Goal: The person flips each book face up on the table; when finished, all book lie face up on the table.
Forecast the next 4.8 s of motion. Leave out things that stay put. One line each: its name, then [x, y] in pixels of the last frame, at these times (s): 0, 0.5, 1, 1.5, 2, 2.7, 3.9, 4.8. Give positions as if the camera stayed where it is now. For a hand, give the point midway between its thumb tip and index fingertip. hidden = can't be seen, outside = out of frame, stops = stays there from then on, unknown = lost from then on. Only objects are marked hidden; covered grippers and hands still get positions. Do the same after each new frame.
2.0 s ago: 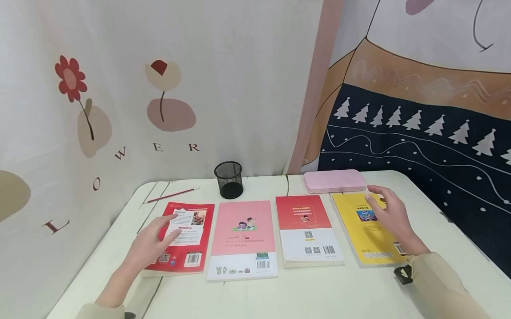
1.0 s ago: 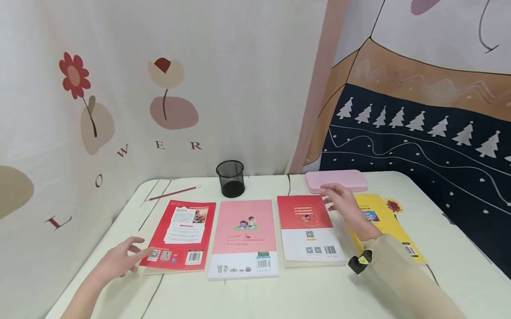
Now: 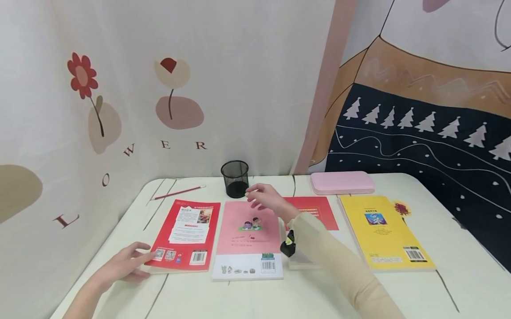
red storybook with colorful illustrated front cover: [185, 235] [185, 235] [185, 235] [185, 235] [185, 236] [185, 236] [190, 223] [202, 220]
left hand: [144, 253] [144, 255] [144, 257] [146, 260] [146, 263] [146, 265] [148, 254] [156, 243]
right hand: [239, 194] [217, 201] [207, 205] [207, 205] [208, 208] [209, 207] [217, 193] [229, 187]

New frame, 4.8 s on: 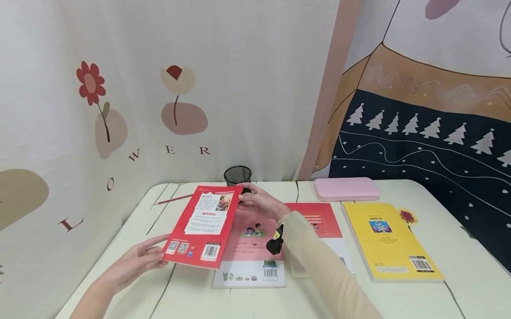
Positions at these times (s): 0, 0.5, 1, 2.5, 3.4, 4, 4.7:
red storybook with colorful illustrated front cover: [204, 224] [207, 225] [210, 222] [215, 213] [202, 197] [207, 208] [214, 221]
left hand: [158, 247] [165, 251] [172, 252] [175, 243] [170, 236] [165, 228] [159, 236]
right hand: [231, 192] [230, 187] [233, 185] [242, 183] [240, 201] [244, 204] [245, 202]

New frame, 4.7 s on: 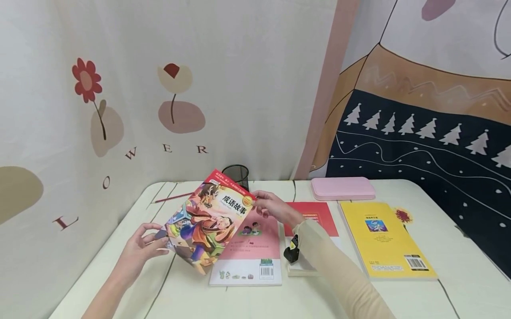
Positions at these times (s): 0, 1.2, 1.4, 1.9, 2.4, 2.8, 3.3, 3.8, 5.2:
red storybook with colorful illustrated front cover: [211, 220] [196, 230] [193, 232] [186, 235] [180, 237] [175, 239] stops
left hand: [156, 235] [151, 250] [147, 253] [141, 256] [137, 261] [132, 263] [136, 255] [173, 240] [215, 263]
right hand: [242, 201] [225, 197] [221, 200] [209, 205] [202, 210] [196, 212] [198, 210] [207, 209] [262, 202]

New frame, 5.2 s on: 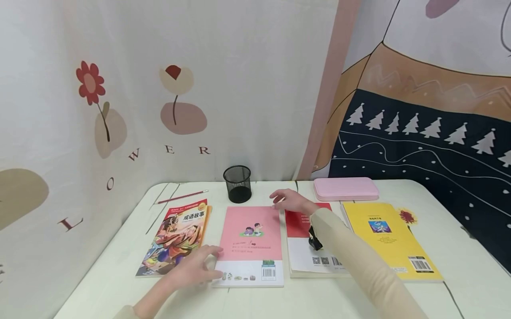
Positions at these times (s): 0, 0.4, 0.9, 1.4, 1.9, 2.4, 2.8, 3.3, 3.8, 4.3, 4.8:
pink book with cartoon children and white band: [250, 245] [250, 245] [250, 245] [250, 244] [249, 243] [250, 241] [251, 239] [252, 239] [256, 229] [257, 224] [257, 223]
left hand: [217, 263] [215, 262] [214, 267] [213, 268] [212, 268] [213, 263] [212, 259] [209, 261] [208, 248] [208, 243] [208, 242]
right hand: [264, 203] [266, 205] [268, 208] [268, 202] [266, 202] [268, 199] [270, 198] [272, 197] [280, 194] [283, 190] [285, 183]

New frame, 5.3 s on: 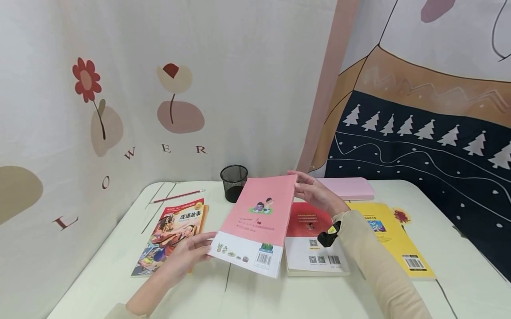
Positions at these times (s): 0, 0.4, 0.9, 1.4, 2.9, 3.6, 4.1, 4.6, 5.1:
pink book with cartoon children and white band: [257, 223] [258, 224] [258, 221] [258, 222] [257, 216] [251, 209] [247, 209] [244, 211] [239, 218]
left hand: [207, 241] [208, 243] [209, 245] [213, 248] [213, 250] [213, 249] [209, 241] [207, 249] [200, 249]
right hand: [284, 179] [284, 179] [287, 178] [287, 177] [283, 172] [281, 166] [278, 172] [274, 175] [265, 178]

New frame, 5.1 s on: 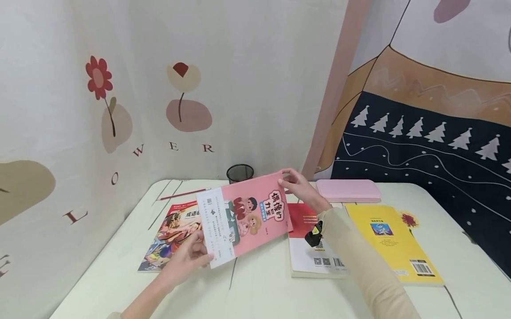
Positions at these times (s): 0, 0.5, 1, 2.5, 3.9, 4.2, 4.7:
pink book with cartoon children and white band: [245, 217] [240, 221] [237, 220] [242, 238] [242, 243] stops
left hand: [206, 247] [199, 247] [198, 247] [214, 272] [206, 262] [196, 252] [197, 256]
right hand: [271, 178] [266, 187] [265, 197] [254, 199] [254, 200] [266, 204] [271, 213]

